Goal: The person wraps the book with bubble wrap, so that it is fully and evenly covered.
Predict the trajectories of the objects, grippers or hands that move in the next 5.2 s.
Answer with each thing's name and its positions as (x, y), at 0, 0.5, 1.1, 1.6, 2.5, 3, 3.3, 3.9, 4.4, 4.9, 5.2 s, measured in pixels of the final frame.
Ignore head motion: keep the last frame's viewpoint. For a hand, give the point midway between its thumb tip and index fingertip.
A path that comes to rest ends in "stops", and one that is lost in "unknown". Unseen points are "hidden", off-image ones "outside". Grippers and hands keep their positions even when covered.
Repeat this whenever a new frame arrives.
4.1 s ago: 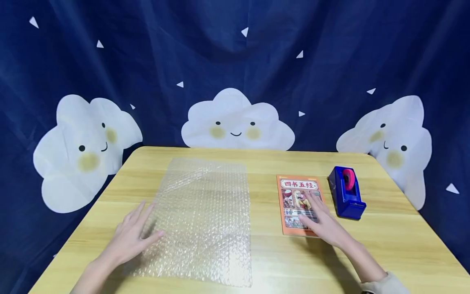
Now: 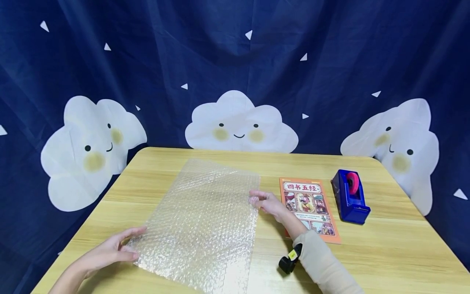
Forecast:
left hand: (138, 243) (137, 243) (137, 238) (140, 235) (139, 235) (141, 233) (142, 231) (145, 231) (147, 229) (160, 222) (182, 221)
right hand: (249, 199) (251, 199) (253, 201) (254, 201) (257, 206) (259, 209) (258, 209) (262, 210) (264, 208) (271, 209) (280, 211)

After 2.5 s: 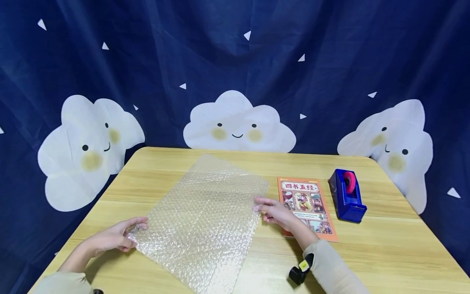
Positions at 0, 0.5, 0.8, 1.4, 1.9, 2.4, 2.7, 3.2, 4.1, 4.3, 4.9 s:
left hand: (138, 234) (140, 232) (141, 231) (143, 230) (145, 228) (158, 221) (181, 221) (212, 219) (254, 222) (260, 220) (275, 214)
right hand: (255, 205) (257, 208) (257, 208) (260, 209) (263, 207) (269, 208) (278, 210) (291, 213) (310, 215) (313, 215) (323, 216)

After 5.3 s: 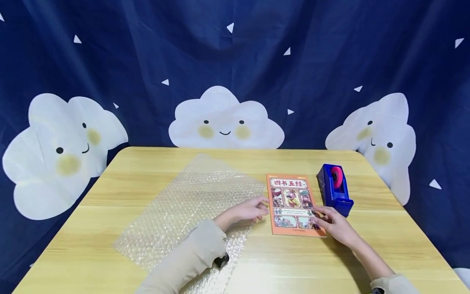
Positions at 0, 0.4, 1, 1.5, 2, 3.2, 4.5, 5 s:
orange illustrated book: (294, 204) (294, 204) (295, 205) (295, 207) (294, 202) (275, 205) (238, 203) (220, 208)
left hand: (269, 209) (278, 209) (278, 207) (281, 208) (275, 199) (250, 203) (215, 205) (197, 211)
right hand: (312, 215) (312, 214) (311, 217) (313, 220) (313, 213) (297, 210) (259, 206) (240, 208)

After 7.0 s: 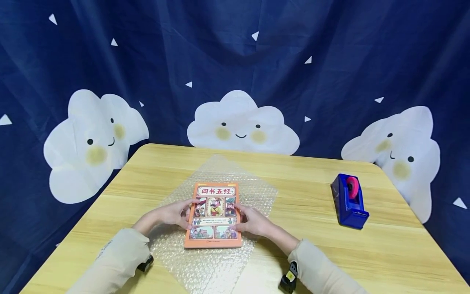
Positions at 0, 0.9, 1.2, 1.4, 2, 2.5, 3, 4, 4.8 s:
right hand: (232, 216) (232, 216) (232, 216) (233, 216) (234, 227) (230, 264) (229, 271) (232, 236) (227, 229)

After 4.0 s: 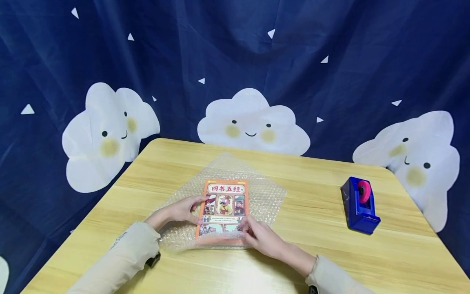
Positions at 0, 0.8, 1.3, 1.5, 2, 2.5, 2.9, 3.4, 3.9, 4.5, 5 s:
right hand: (240, 233) (234, 227) (232, 227) (230, 227) (229, 224) (227, 225) (228, 224) (231, 216) (235, 201) (242, 178) (251, 167)

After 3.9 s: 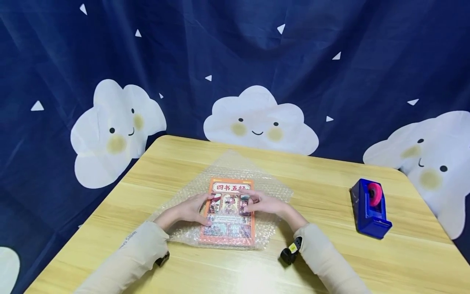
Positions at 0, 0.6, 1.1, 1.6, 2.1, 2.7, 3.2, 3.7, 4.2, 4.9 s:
right hand: (240, 200) (248, 177) (257, 166) (259, 168) (255, 175) (239, 180) (237, 194) (236, 203) (229, 204) (232, 210)

